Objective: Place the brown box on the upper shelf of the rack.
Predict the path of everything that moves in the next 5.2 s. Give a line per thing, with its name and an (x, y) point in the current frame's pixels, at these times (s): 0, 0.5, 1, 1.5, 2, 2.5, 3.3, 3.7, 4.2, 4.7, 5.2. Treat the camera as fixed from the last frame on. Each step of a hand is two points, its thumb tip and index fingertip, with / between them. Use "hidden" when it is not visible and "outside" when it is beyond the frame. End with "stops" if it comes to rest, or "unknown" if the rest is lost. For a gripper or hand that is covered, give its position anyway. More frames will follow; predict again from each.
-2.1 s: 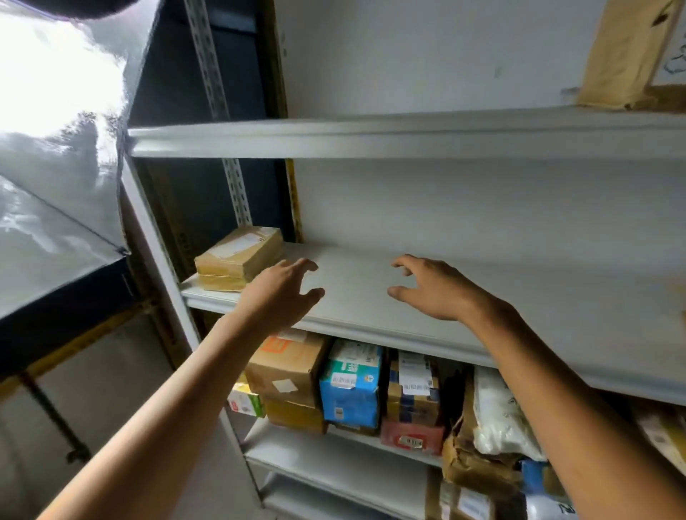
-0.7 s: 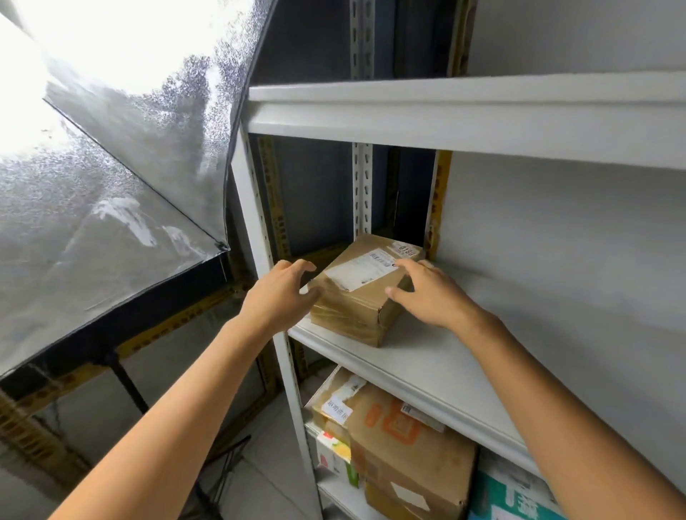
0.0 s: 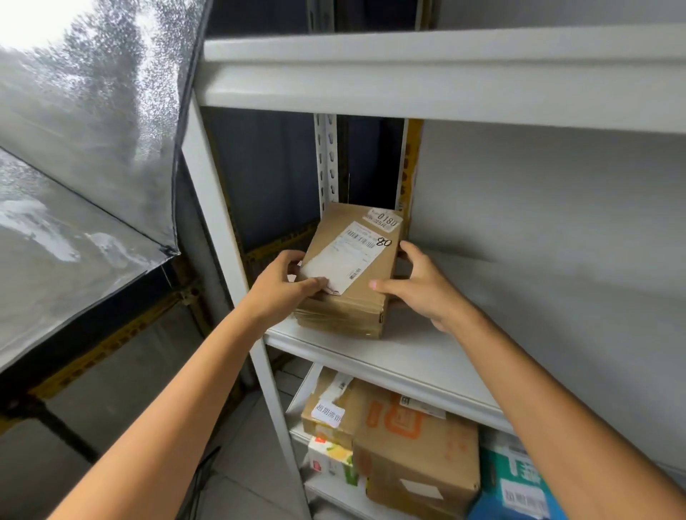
taped brown box labeled 0180: (349, 268) (419, 274) (585, 310) outside outside outside outside outside outside outside outside
left hand: (328, 278)/(310, 253) (386, 284)/(379, 253) (570, 327)/(560, 287) outside outside outside unknown
right hand: (371, 286)/(393, 243) (444, 303)/(479, 245) (673, 359)/outside outside outside outside unknown

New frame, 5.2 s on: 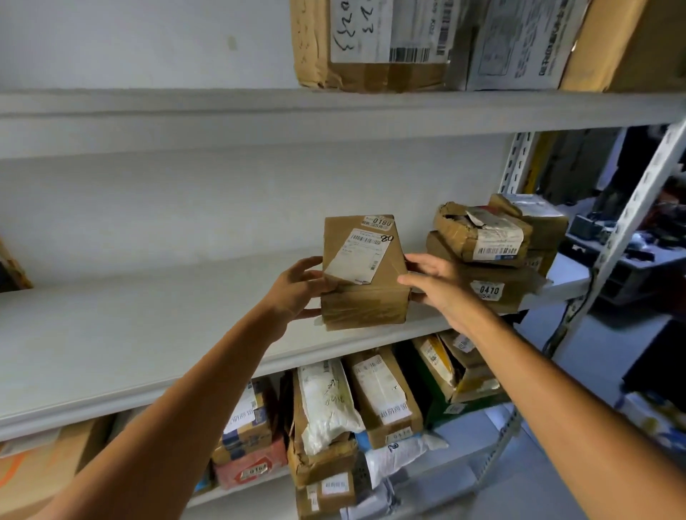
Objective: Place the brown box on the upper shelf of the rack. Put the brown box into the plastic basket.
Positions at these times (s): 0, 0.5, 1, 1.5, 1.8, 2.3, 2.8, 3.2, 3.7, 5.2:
brown box with printed heart and text: (452, 362) (452, 362) (452, 362) (452, 362) (452, 362) (452, 362) (452, 362) (467, 352) (486, 358) (594, 393)
left hand: (335, 282)/(328, 260) (343, 283)/(335, 264) (348, 320)/(339, 291) (334, 420)/(323, 377) (358, 446)/(347, 402) (445, 431)/(433, 398) (477, 391)/(445, 362) (489, 365)/(456, 350) (512, 380)/(473, 358) (613, 451)/(567, 403)
right hand: (396, 281)/(400, 256) (393, 279)/(397, 263) (411, 314)/(410, 292) (425, 402)/(418, 364) (450, 428)/(446, 394) (533, 420)/(524, 398) (536, 357)/(531, 340) (514, 350)/(515, 342) (541, 370)/(540, 353) (683, 467)/outside

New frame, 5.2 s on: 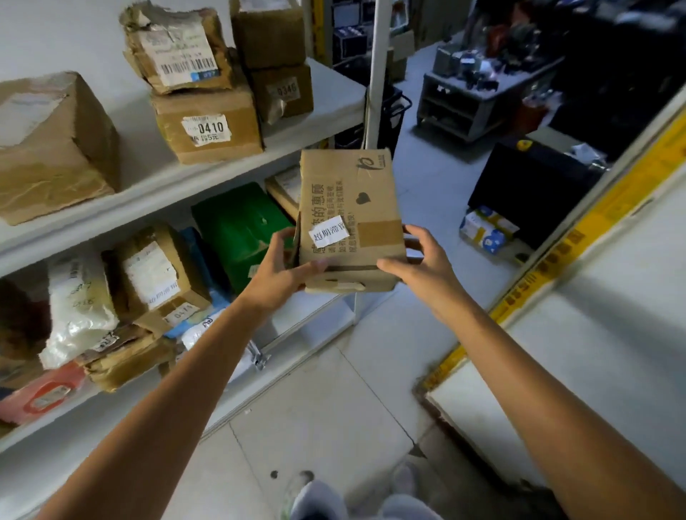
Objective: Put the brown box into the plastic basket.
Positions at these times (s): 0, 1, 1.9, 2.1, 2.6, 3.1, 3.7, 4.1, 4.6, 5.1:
brown box with printed heart and text: (349, 219) (565, 440) outside outside outside outside outside outside outside outside
left hand: (326, 266)/(303, 233) (483, 499)/(490, 407) outside outside outside outside outside outside outside unknown
right hand: (377, 261)/(398, 226) outside outside outside unknown

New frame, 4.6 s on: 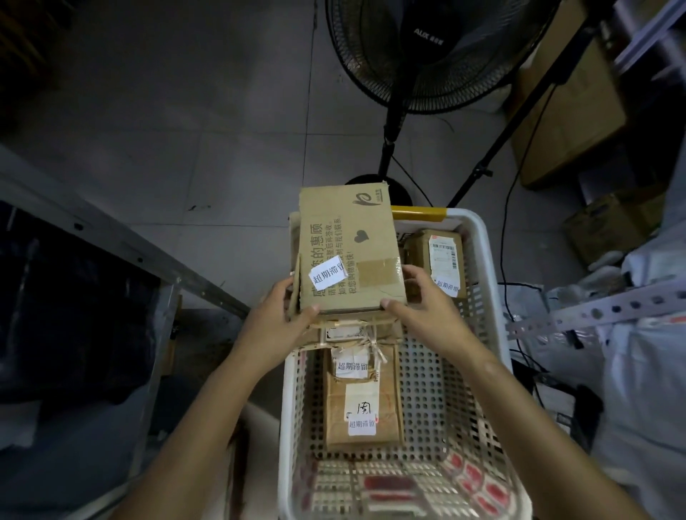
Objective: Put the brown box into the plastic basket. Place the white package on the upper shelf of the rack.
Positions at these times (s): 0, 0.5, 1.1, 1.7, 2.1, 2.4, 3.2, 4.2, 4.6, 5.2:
left hand: (319, 304)/(299, 273) (290, 252)/(272, 212) (161, 299)/(106, 218) unknown
right hand: (381, 300)/(398, 262) (393, 248)/(406, 207) (417, 256)/(414, 169) unknown

